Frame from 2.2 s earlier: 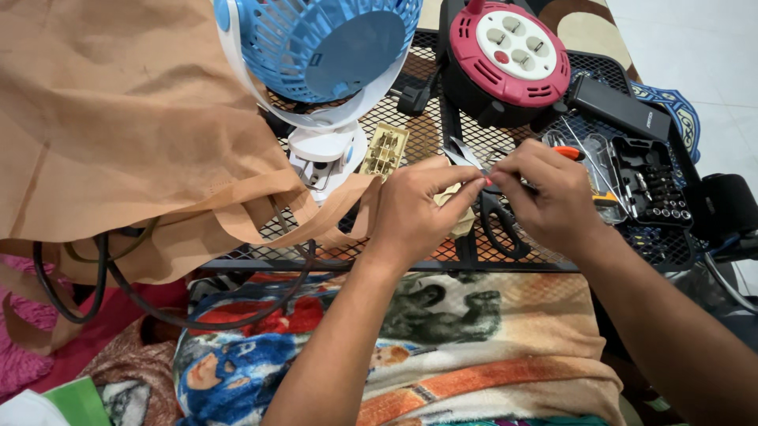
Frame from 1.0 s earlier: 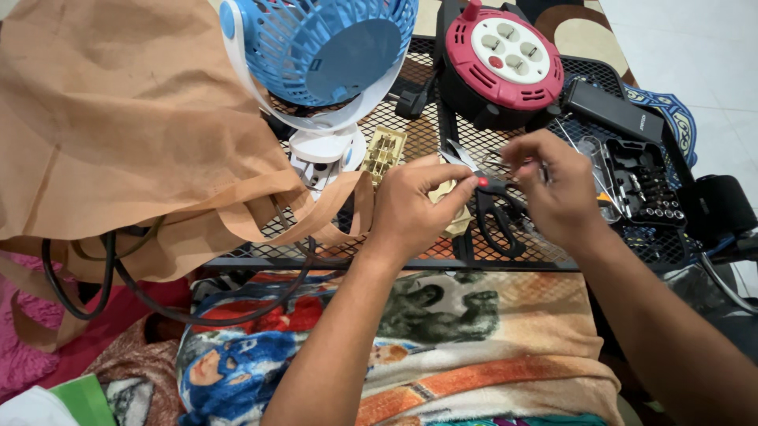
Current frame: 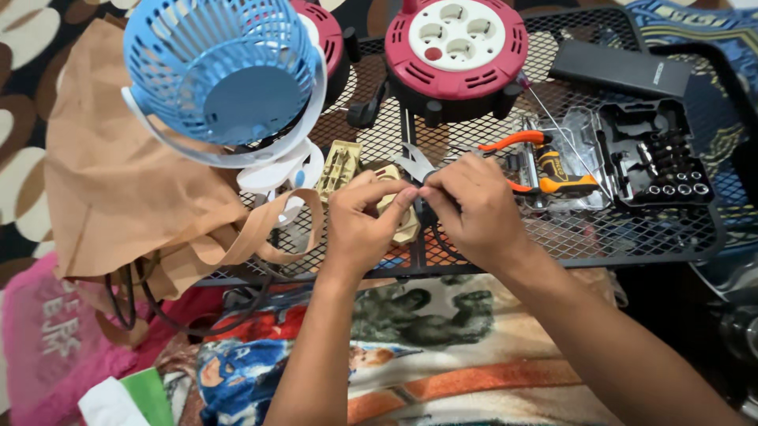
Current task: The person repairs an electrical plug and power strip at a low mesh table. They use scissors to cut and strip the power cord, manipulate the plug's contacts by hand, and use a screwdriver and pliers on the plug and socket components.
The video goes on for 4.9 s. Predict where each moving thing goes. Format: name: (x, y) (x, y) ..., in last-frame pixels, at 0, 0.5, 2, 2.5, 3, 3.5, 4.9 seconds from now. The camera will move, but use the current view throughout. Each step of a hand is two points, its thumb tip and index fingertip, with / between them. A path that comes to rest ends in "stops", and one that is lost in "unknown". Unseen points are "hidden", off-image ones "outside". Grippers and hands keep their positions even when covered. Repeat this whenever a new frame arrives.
short thin yellowish wire: (419, 188) (418, 185) (435, 174) (442, 170) (412, 162) (419, 158) (441, 154)
left hand: (414, 193)/(412, 186) (415, 192)/(409, 182) (430, 179)/(425, 173) (433, 186)/(427, 164) (429, 179)/(410, 157) (424, 177)/(411, 153) (435, 174)/(447, 169)
right hand: (423, 192)/(432, 188) (425, 189)/(432, 184) (441, 187)/(451, 171) (456, 169)/(462, 171) (473, 152)/(484, 161) (535, 152)/(499, 167) (460, 165)/(463, 162)

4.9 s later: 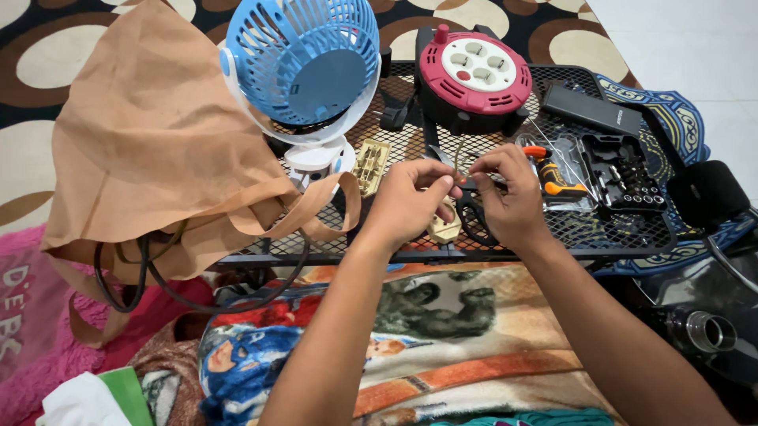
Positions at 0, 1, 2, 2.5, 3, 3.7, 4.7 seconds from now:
short thin yellowish wire: (457, 162) (463, 161) (475, 174) (481, 168) (475, 165) (459, 168) (464, 164)
left hand: (452, 179)/(460, 176) (452, 171)/(458, 172) (466, 179)/(465, 169) (471, 183)/(469, 172) (461, 173)/(460, 169) (454, 162)/(458, 142) (449, 166)/(443, 167)
right hand: (474, 172)/(477, 169) (481, 167)/(481, 159) (482, 164)/(481, 165) (490, 152)/(489, 155) (489, 157)/(487, 154) (473, 176)/(476, 171) (517, 145)/(519, 135)

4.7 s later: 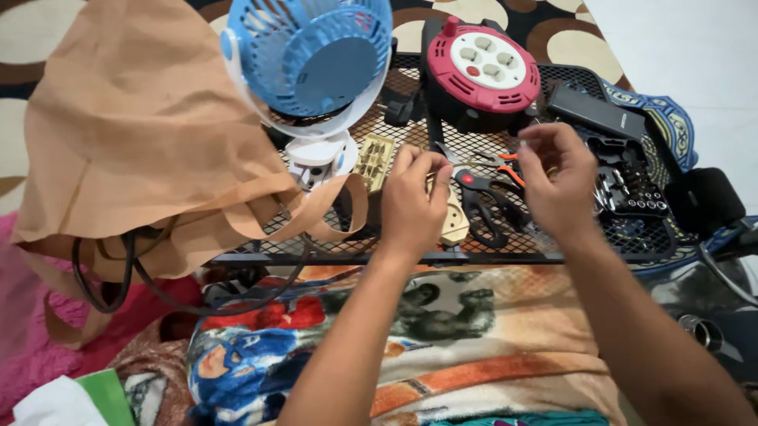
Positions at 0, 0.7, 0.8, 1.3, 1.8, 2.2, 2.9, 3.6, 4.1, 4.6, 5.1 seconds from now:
black-handled scissors with red pivot: (470, 185) (470, 185) (470, 185) (470, 185) (472, 186) (509, 211) (508, 196) (507, 195) (502, 197) (505, 197) (495, 196)
short thin yellowish wire: (467, 164) (446, 148) (445, 148) (442, 147) (443, 147) (441, 137) (462, 125) (467, 128) (473, 139) (475, 144) (472, 148)
left hand: (451, 166)/(444, 167) (440, 156)/(437, 157) (434, 153)/(431, 157) (432, 152)/(429, 156) (432, 154)/(429, 156) (429, 145)/(425, 148) (481, 147)/(480, 143) (482, 154)/(478, 150) (475, 147)/(468, 140) (473, 151)/(469, 145) (468, 155)/(467, 151)
right hand: (520, 146)/(522, 136) (510, 185)/(513, 150) (498, 200)/(504, 175) (492, 186)/(497, 134) (495, 223)/(491, 170) (551, 239)/(523, 194) (518, 216)/(493, 201) (504, 221)/(488, 204) (497, 223)/(480, 211) (502, 219)/(475, 202) (495, 219)/(473, 203)

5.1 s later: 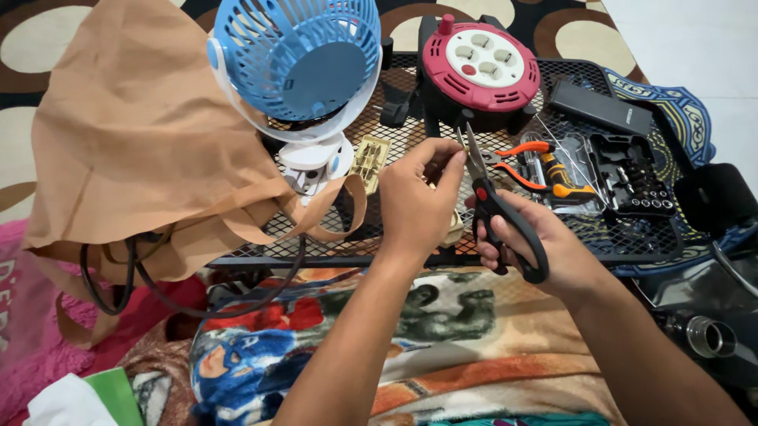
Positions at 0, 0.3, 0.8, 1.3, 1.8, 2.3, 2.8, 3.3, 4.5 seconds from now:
short thin yellowish wire: (465, 148) (453, 143) (450, 137) (449, 140) (459, 136) (469, 132) (472, 140) (466, 148) hidden
left hand: (461, 155)/(460, 151) (445, 148)/(444, 145) (439, 155)/(441, 142) (437, 150)/(439, 145) (454, 160)/(453, 146) (450, 149)/(447, 142) (454, 148)/(456, 143) (457, 159)/(454, 151) (451, 179)/(457, 161)
right hand: (491, 219)/(470, 203) (487, 221)/(470, 212) (490, 224)/(475, 215) (487, 229)/(477, 225) (488, 230)/(479, 221) (494, 235)/(481, 226) (496, 237)/(484, 226) (491, 235)/(480, 226) (495, 211)/(477, 207)

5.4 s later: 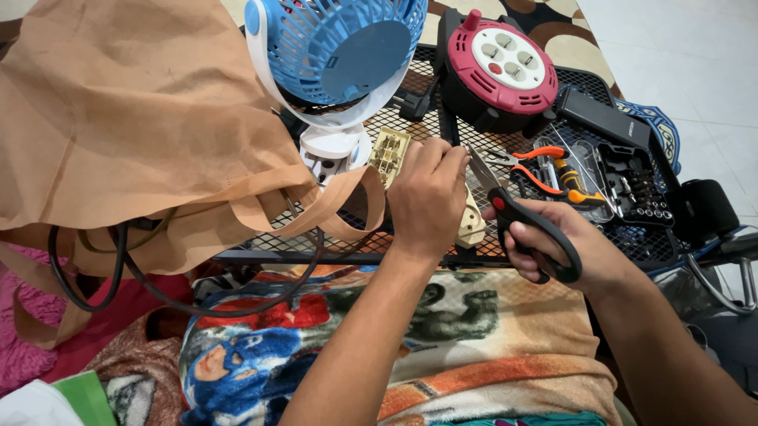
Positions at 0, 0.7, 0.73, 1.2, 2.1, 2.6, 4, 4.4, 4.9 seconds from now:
black-handled scissors with red pivot: (503, 206) (511, 195) (511, 197) (523, 207) (518, 204) (518, 203) (532, 208) (534, 208) (526, 208)
left hand: (467, 163)/(463, 156) (483, 164)/(486, 157) (485, 163)/(487, 157) (498, 161)/(498, 157) (494, 166)/(492, 161) (483, 168)/(483, 165) (500, 156)/(491, 160) (502, 178)/(503, 175) (496, 168)/(494, 166)
right hand: (510, 226)/(484, 218) (519, 215)/(491, 203) (519, 216)/(492, 205) (533, 229)/(501, 214) (529, 226)/(501, 216) (529, 226)/(498, 216) (560, 224)/(509, 222) (558, 223)/(526, 234) (534, 236)/(506, 223)

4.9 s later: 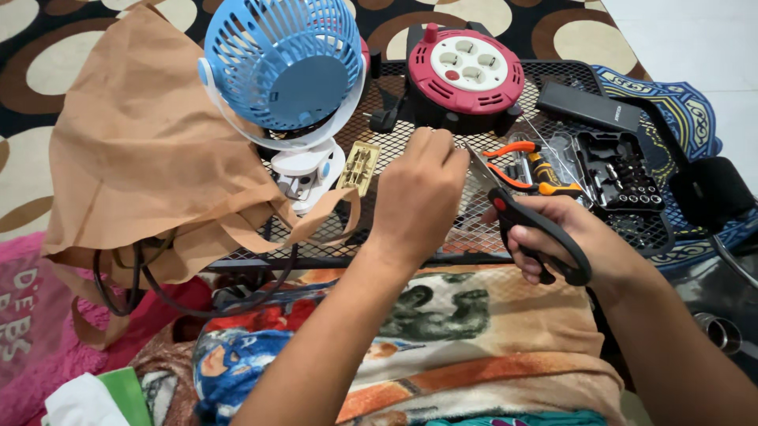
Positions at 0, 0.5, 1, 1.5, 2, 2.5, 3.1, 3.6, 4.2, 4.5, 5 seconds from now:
black-handled scissors with red pivot: (503, 206) (497, 208) (489, 199) (489, 201) (499, 207) (510, 206) (515, 207) (504, 209) (507, 212) (523, 219) (530, 212)
left hand: (459, 171)/(457, 169) (455, 160)/(448, 168) (451, 168)/(447, 168) (455, 174)/(453, 176) (458, 169)/(454, 173) (469, 162)/(465, 163) (471, 165)/(467, 165) (456, 167)/(452, 167) (453, 162)/(449, 166) (467, 166)/(461, 171) (444, 146)/(443, 149)
right hand: (511, 233)/(488, 222) (506, 234)/(485, 222) (511, 214)/(475, 213) (512, 211)/(473, 214) (515, 223)/(483, 221) (523, 226)/(490, 221) (531, 230)/(498, 224) (515, 235)/(490, 227) (518, 237)/(494, 228) (537, 243)/(507, 235) (519, 236)/(525, 200)

